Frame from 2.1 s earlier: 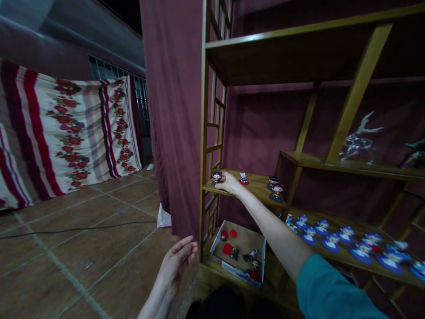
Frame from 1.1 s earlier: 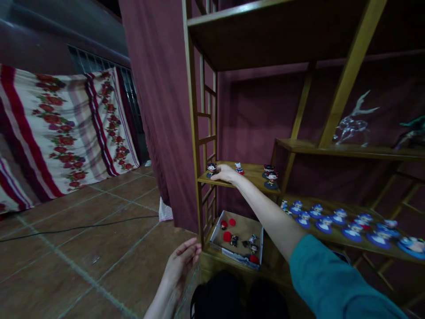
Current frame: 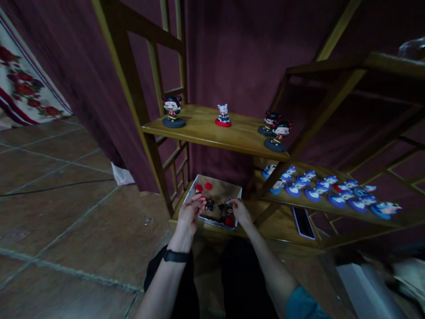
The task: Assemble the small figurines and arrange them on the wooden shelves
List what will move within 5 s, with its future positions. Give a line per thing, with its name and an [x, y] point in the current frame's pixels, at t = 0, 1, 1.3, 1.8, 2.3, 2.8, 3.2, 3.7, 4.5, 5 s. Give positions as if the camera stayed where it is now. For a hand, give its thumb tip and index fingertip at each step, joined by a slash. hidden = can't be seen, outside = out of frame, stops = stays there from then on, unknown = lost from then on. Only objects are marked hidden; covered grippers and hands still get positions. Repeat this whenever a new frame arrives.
black-haired figurine with hair buns: [228, 212] [222, 207] [223, 206] [224, 203] [225, 203] [225, 204] [226, 203] [239, 204] [246, 227] [248, 222]
left hand: [201, 201]/[201, 196] [217, 209]/[217, 206] [217, 210]/[217, 205] [218, 207]/[217, 204] [220, 207]/[219, 205] [221, 206]/[221, 206] [222, 207]/[222, 206] [223, 208]/[223, 208] [222, 218]/[225, 214] [221, 222]/[217, 215]
right hand: [235, 205]/[229, 203] [222, 211]/[219, 203] [221, 209]/[223, 197] [222, 205]/[222, 202] [221, 206]/[221, 204] [222, 207]/[223, 204] [221, 208]/[224, 203] [235, 206]/[236, 203] [241, 228]/[242, 224] [243, 226]/[243, 217]

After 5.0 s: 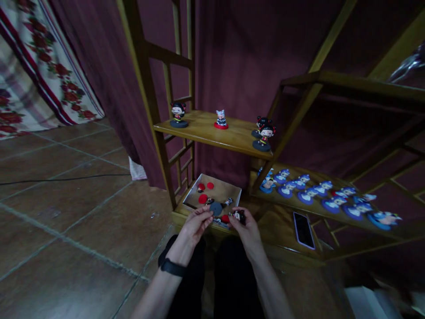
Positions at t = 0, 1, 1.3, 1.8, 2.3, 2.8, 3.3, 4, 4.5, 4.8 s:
black-haired figurine with hair buns: [238, 215] [233, 228] [231, 232] [231, 235] [228, 240] [228, 238] [227, 237] [205, 224] [197, 213] [194, 203]
round dark gray base: [216, 209] [212, 223] [213, 228] [212, 233] [209, 239] [209, 239] [207, 240] [204, 236] [198, 225] [197, 216]
left hand: [214, 214]/[211, 208] [214, 233]/[211, 224] [214, 238]/[214, 227] [214, 244]/[217, 233] [212, 249]/[215, 238] [210, 249]/[213, 237] [212, 249]/[215, 241] [201, 234]/[200, 230] [195, 223]/[195, 216] [192, 218]/[193, 202]
right hand: [232, 217]/[233, 211] [226, 231]/[227, 219] [225, 234]/[225, 222] [226, 239]/[224, 228] [223, 243]/[219, 233] [222, 242]/[219, 229] [222, 242]/[218, 230] [207, 232]/[202, 213] [197, 235]/[196, 213] [198, 228]/[201, 205]

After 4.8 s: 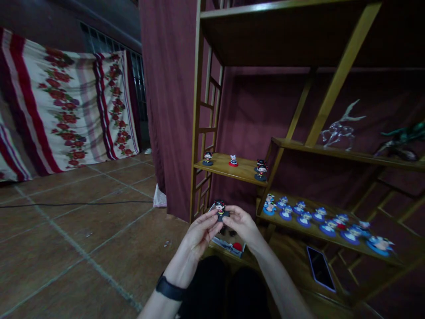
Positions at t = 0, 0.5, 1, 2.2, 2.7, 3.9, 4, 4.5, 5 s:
black-haired figurine with hair buns: [220, 209] [223, 207] [226, 207] [240, 218] [232, 211] [224, 205] [224, 204] [225, 200] [225, 199]
round dark gray base: [222, 217] [225, 217] [232, 214] [234, 221] [231, 220] [229, 212] [229, 211] [227, 209] [225, 207]
left hand: [218, 219]/[218, 211] [219, 219]/[220, 209] [224, 221]/[224, 209] [239, 231]/[231, 212] [229, 224]/[226, 211] [223, 218]/[222, 207] [223, 217]/[222, 206] [222, 211]/[221, 199] [220, 209]/[220, 198]
right hand: [224, 219]/[224, 210] [226, 220]/[228, 215] [231, 220]/[234, 208] [240, 230]/[235, 210] [234, 228]/[229, 214] [229, 220]/[231, 205] [229, 219]/[230, 203] [226, 215]/[225, 203] unknown

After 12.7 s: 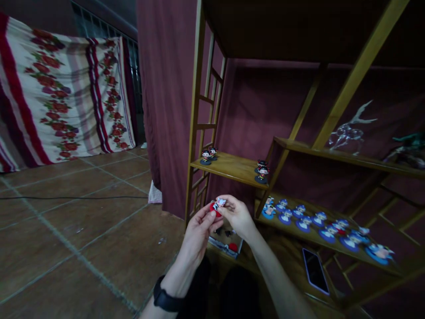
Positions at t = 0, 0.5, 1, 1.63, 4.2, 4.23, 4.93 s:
white-haired figurine on a red base: [218, 206] [216, 247] [219, 258] [218, 258] [225, 157] stops
left hand: [216, 214]/[215, 204] [214, 254]/[216, 248] [216, 265]/[217, 259] [216, 265]/[215, 263] unknown
right hand: [219, 209]/[217, 200] [219, 249]/[216, 240] [222, 260]/[218, 249] [220, 267]/[218, 255] [227, 161]/[226, 155] [229, 160]/[227, 153] [236, 234]/[232, 232]

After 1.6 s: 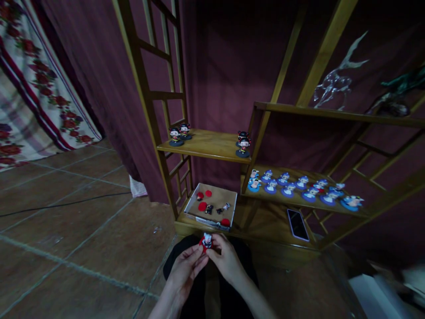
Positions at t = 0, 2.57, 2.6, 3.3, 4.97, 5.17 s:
white-haired figurine on a red base: [207, 242] [199, 134] stops
right hand: [209, 251]/[204, 240] [202, 139]/[199, 131] [203, 137]/[200, 129] [225, 212]/[221, 211] [223, 192]/[220, 191] [225, 204]/[221, 204]

